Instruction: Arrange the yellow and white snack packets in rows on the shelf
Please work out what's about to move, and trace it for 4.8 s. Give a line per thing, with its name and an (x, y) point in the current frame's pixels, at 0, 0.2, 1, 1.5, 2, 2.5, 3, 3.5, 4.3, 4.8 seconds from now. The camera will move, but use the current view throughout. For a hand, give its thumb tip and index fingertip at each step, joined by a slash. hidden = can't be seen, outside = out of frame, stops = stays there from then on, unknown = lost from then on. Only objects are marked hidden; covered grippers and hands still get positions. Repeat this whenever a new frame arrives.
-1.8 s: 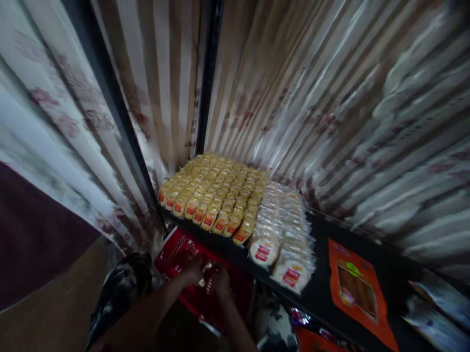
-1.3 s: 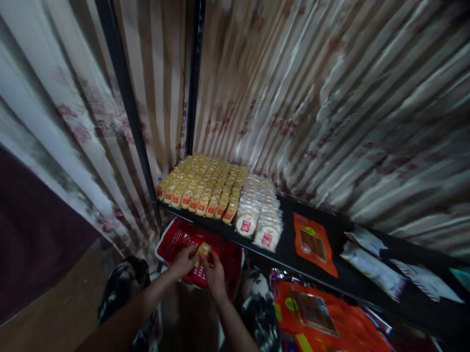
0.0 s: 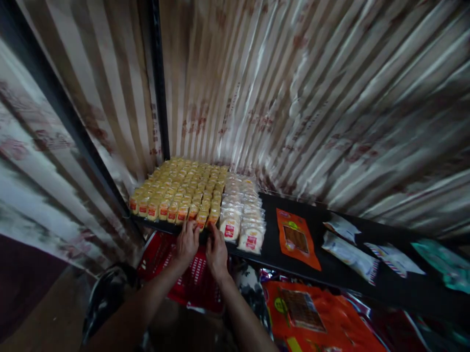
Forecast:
left hand: (196, 228)/(198, 226) (200, 227)/(199, 225) (201, 226)/(200, 224) (199, 232)/(202, 227) (198, 239)/(203, 226) (197, 238)/(200, 224) (200, 232)/(197, 220) (169, 228)/(166, 218) (160, 220)/(158, 210) (162, 217)/(160, 208)
right hand: (211, 239)/(210, 224) (211, 240)/(210, 223) (211, 241)/(208, 225) (208, 244)/(204, 225) (206, 248)/(201, 230) (206, 247)/(202, 233) (206, 243)/(202, 228) (178, 243)/(171, 226) (168, 236)/(163, 219) (175, 234)/(169, 217)

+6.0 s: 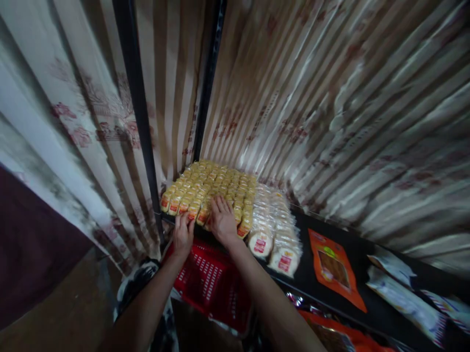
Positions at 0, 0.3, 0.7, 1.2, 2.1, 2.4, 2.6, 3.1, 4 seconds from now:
left hand: (193, 220)/(191, 213) (193, 219)/(191, 213) (192, 218)/(191, 213) (193, 220)/(192, 214) outside unknown

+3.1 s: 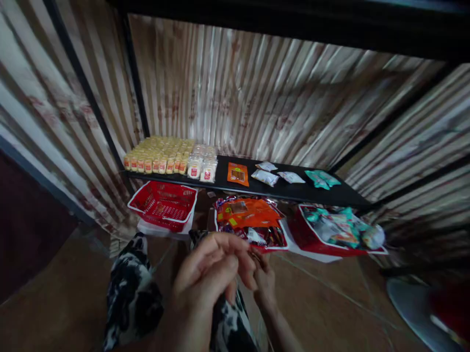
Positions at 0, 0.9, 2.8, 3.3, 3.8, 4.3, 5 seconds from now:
left hand: (237, 250)/(243, 251) (249, 271)/(247, 263) (213, 190)/(216, 184) (206, 176)/(209, 171) (208, 175)/(212, 171) (206, 165)/(209, 159) (208, 172)/(207, 162)
right hand: (252, 256)/(249, 250) (319, 284)/(316, 274) (264, 199)/(263, 198) (215, 174)/(212, 170) (218, 167)/(215, 168) (221, 154)/(221, 154) (214, 154)/(213, 155)

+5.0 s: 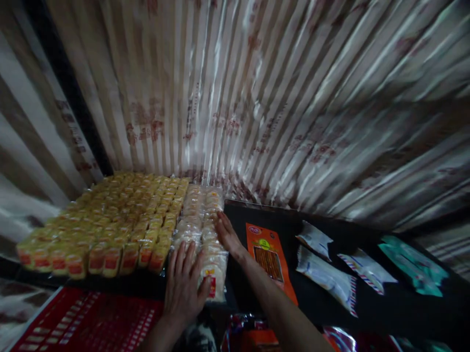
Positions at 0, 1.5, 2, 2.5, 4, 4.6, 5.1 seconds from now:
left hand: (206, 276)/(204, 251) (202, 186)/(200, 184) (198, 182)/(198, 185) unknown
right hand: (218, 220)/(216, 213) (205, 183)/(202, 184) (203, 185)/(202, 187) (205, 188)/(202, 189) (202, 194)/(200, 194) (204, 190)/(202, 190) (205, 196)/(203, 196)

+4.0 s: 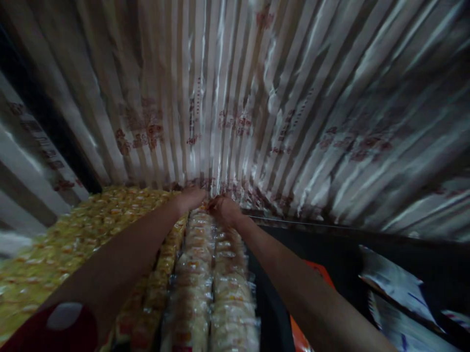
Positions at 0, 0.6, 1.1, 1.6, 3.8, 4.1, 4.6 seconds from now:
left hand: (201, 201)/(199, 204) (202, 207)/(199, 208) (201, 204)/(200, 207) (201, 209)/(198, 212) (198, 219)/(200, 221) (201, 229)/(203, 226) (198, 229)/(196, 228)
right hand: (209, 211)/(207, 212) (211, 206)/(209, 207) (213, 215)/(211, 215) (211, 211)/(209, 212) (210, 228)/(207, 228) (209, 228)/(208, 226) (206, 235)/(206, 235)

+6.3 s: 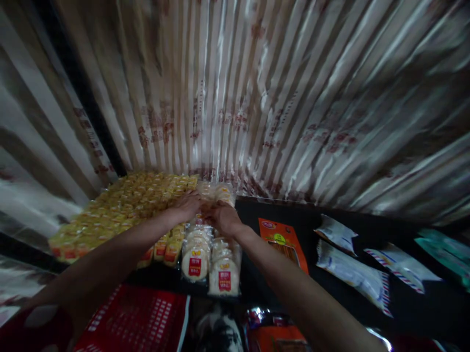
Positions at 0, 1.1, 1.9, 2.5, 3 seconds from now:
left hand: (202, 209)/(201, 209) (202, 215)/(201, 214) (198, 221)/(196, 219) (196, 227)/(195, 227) (200, 228)/(199, 227)
right hand: (204, 221)/(205, 220) (207, 224)/(207, 225) (206, 232)/(208, 231) (201, 245)/(203, 242) (202, 241)/(204, 240)

